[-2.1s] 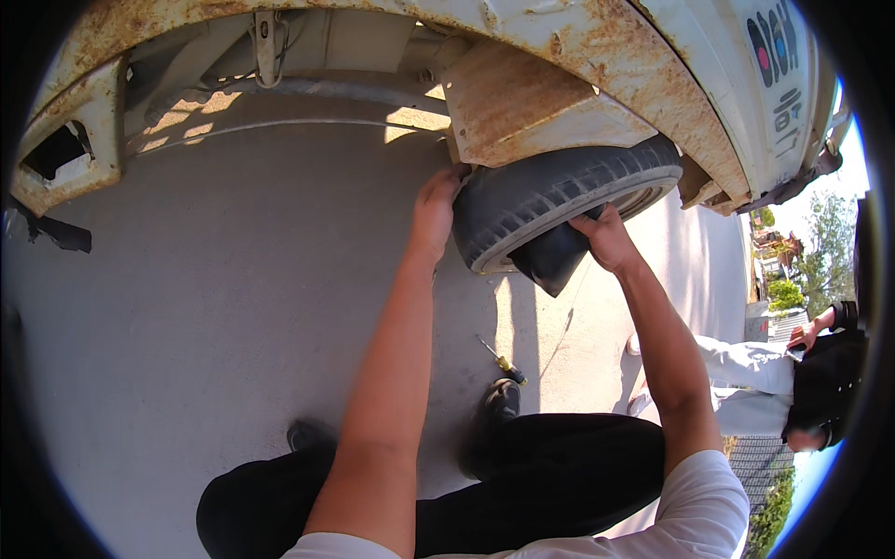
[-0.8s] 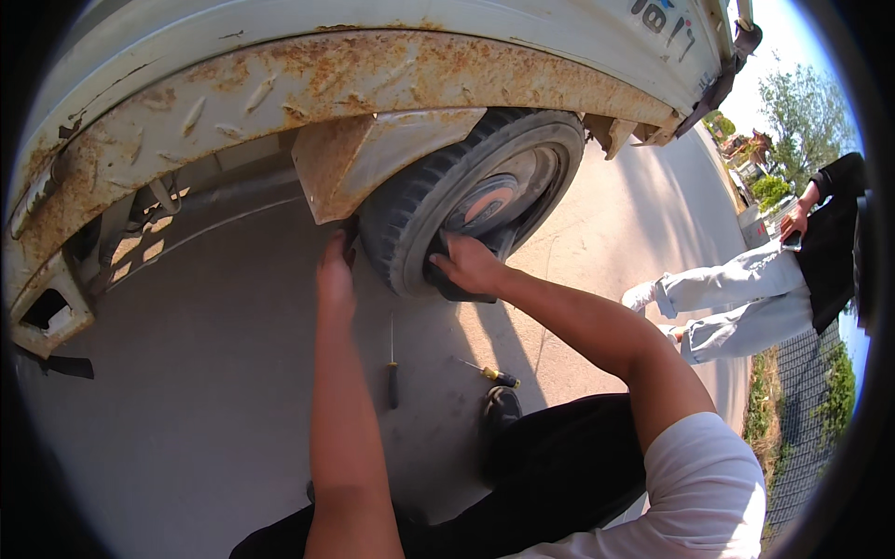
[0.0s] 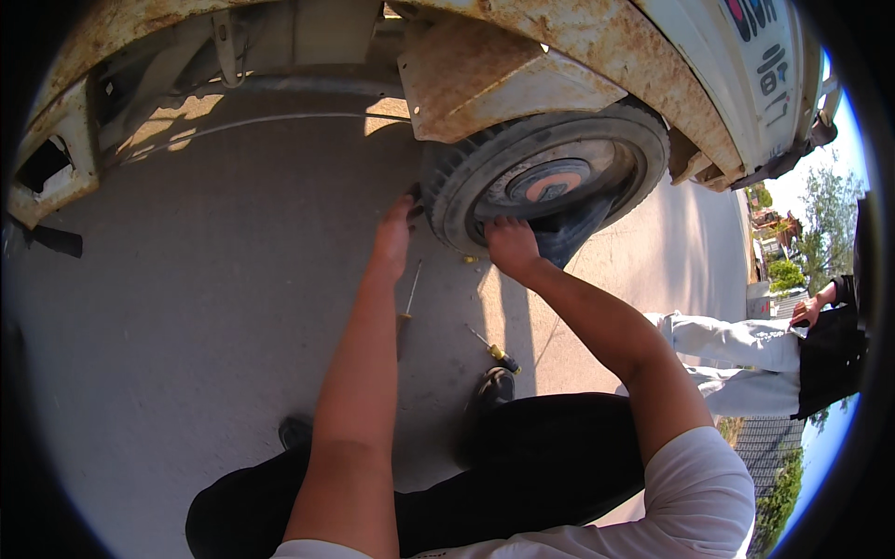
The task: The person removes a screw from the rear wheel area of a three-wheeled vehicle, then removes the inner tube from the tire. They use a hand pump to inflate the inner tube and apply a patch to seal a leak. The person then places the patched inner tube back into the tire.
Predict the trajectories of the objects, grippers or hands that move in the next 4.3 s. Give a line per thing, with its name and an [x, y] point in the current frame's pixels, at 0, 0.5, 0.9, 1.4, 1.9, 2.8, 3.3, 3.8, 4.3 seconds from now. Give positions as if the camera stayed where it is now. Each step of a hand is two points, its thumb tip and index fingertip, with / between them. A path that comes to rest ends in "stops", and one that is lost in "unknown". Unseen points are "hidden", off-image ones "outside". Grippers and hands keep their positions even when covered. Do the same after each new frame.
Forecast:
black rubber inner tube: [566, 232] [564, 231] [521, 243] [585, 232] [593, 227] [540, 233] [555, 236] [592, 221] [586, 216]
wheel with black tire: [545, 179] [545, 180] [548, 178] [546, 179] [558, 173] [561, 168] [554, 174] [541, 181] [538, 180]
left hand: [410, 196]/[415, 188] [410, 195]/[414, 186] [382, 185]/[393, 170] [412, 178]/[421, 166] [432, 157]/[435, 148] [438, 132]/[421, 123] [418, 137]/[399, 135] [402, 161]/[420, 162] [416, 145]/[444, 141]
right hand: [492, 239]/[491, 231] [495, 236]/[493, 230] [518, 211]/[522, 204] [628, 200]/[607, 190] [605, 188]/[581, 176] [575, 204]/[569, 194] [491, 255]/[493, 249] [523, 252]/[529, 236] [511, 253]/[518, 217]

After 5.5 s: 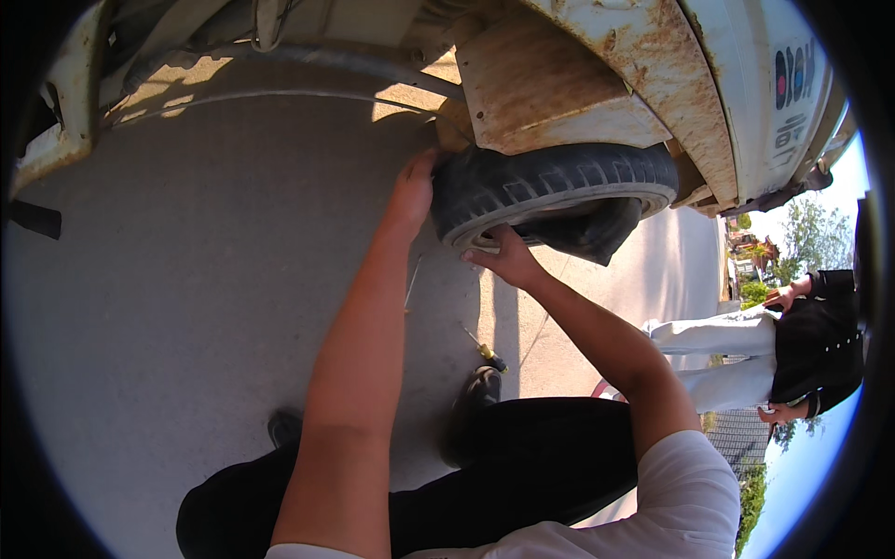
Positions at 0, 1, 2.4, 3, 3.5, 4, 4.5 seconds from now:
black rubber inner tube: [590, 231] [567, 201] [527, 268] [538, 258] [511, 338] [541, 297] [522, 271]
wheel with black tire: [554, 196] [511, 163] [503, 166] [523, 170] [505, 166] [532, 178] [552, 175]
left hand: [431, 149]/[450, 153] [391, 138]/[408, 132] [387, 134]/[397, 122] [414, 129]/[418, 117] [399, 133]/[389, 121] [442, 143]/[407, 108] [530, 191]/[452, 103]
right hand: [470, 252]/[479, 223] [496, 196]/[481, 177] [548, 293]/[533, 303] [514, 229]/[497, 199] [495, 338]/[495, 323] [581, 379]/[547, 368] [554, 264]/[520, 239]

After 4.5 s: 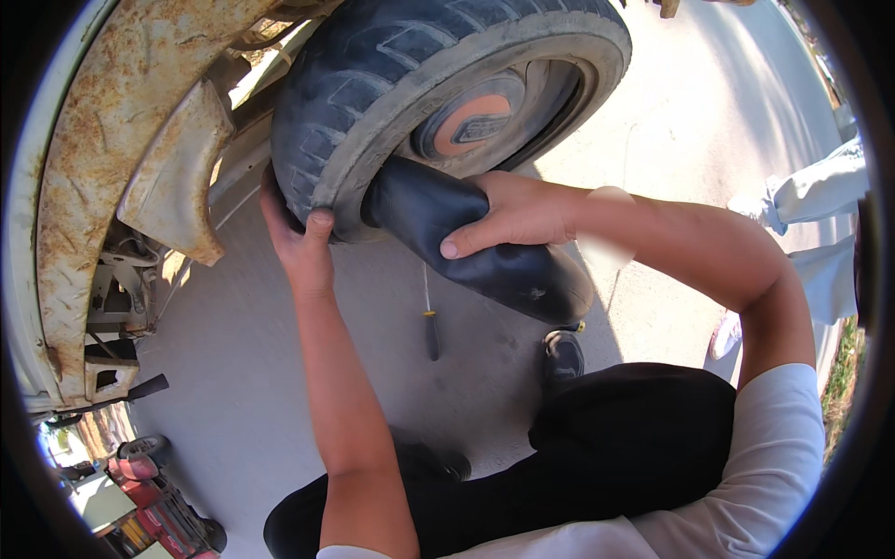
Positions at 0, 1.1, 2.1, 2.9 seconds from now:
black rubber inner tube: [482, 245] [461, 269] [465, 301] [445, 285]
wheel with black tire: [447, 109] [456, 127] stops
left hand: [327, 215]/[272, 165] [395, 269]/[378, 252] [423, 268]/[439, 276] [399, 538]/[383, 519]
right hand: [451, 252]/[451, 213] [480, 336]/[461, 242] [464, 272]/[473, 280] [439, 391]/[423, 385]

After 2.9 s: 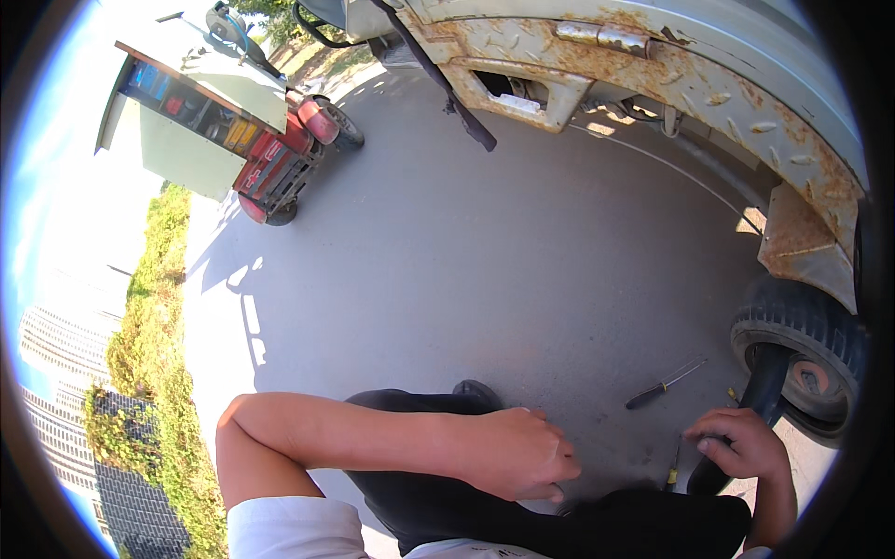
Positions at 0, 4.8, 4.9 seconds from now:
metal repair kit tin: hidden [450, 206] [466, 234]
yellow and white tin lid: hidden [471, 209] [480, 236]
left hand: [554, 486]/[553, 460] [454, 211]/[471, 209] [471, 235]/[482, 231]

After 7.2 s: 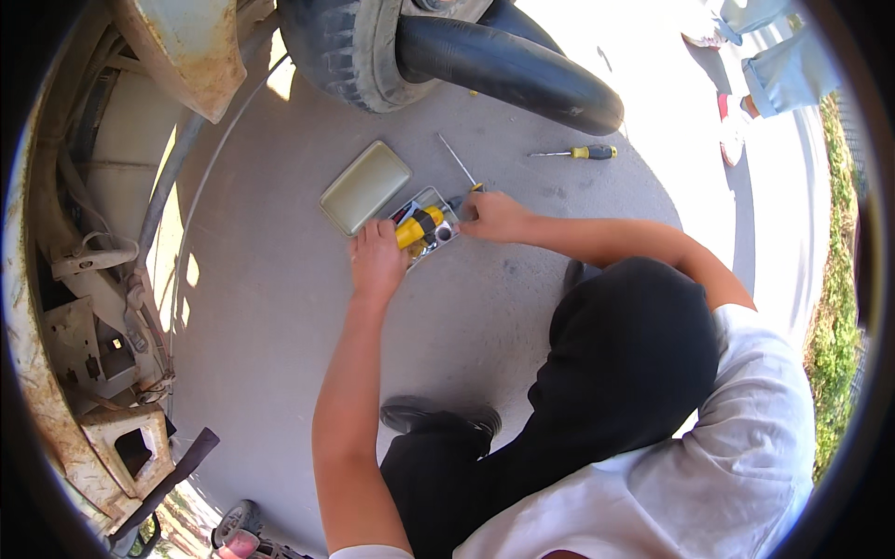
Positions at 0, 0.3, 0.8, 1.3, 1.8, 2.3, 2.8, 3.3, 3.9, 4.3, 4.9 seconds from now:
black rubber inner tube: [517, 70] [517, 70] [517, 70] [517, 70] [517, 70] [517, 70] [517, 70] [517, 70] [517, 70] [544, 90] [487, 137]
metal repair kit tin: [424, 229] [386, 237] stops
yellow rotary grinder: [418, 226] [413, 249] [410, 260] [417, 261] [420, 260] [414, 253] [415, 266] [429, 288] [581, 219] [698, 202] [569, 167]
left hand: [402, 247]/[390, 230] [407, 276]/[390, 258] [409, 287]/[388, 269] [418, 289]/[398, 275] [425, 286]/[403, 277] [414, 280]/[396, 266] [417, 292]/[398, 281] [431, 311]/[428, 292] [482, 184]/[478, 167] [526, 119]/[530, 83] [543, 175]/[427, 128]
right hand: [458, 237]/[468, 223] [449, 235]/[463, 233] [450, 235]/[446, 206] [450, 234]/[440, 200] [444, 229]/[441, 212] [446, 225]/[442, 196] [445, 230]/[440, 209] [441, 238]/[433, 235] [568, 224]/[547, 210] [686, 208]/[669, 183] [554, 166]/[542, 135]

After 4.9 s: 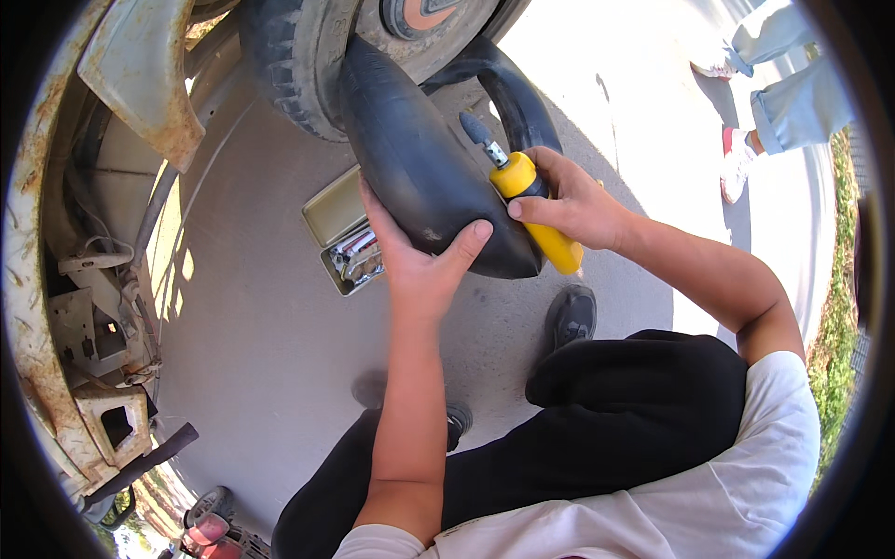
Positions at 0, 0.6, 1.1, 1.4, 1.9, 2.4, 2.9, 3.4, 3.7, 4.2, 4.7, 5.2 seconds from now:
black rubber inner tube: [434, 182] [417, 177] [433, 173] [442, 158] [416, 170] [416, 172] [420, 171] [419, 168] [418, 166] [422, 164] [426, 163] [427, 158]
yellow rotary grinder: [534, 207] [553, 215] [571, 215] [567, 210] [547, 169] [522, 155] [511, 147] [507, 145] [504, 141] [501, 136] [503, 138] [507, 151]
left hand: [488, 221]/[387, 164] [444, 174]/[368, 157] [466, 177]/[363, 166] [490, 170]/[385, 172] [449, 199]/[361, 182] stops
right hand: [512, 208]/[514, 170] [519, 231]/[533, 181] [546, 172]/[523, 176] [556, 163]/[520, 176] [523, 166]/[498, 145] [509, 192]/[483, 132] [496, 162]/[484, 130] [503, 162]/[471, 126] [499, 164]/[471, 125] [498, 155]/[468, 125] [502, 154]/[466, 125] [501, 157]/[468, 133]

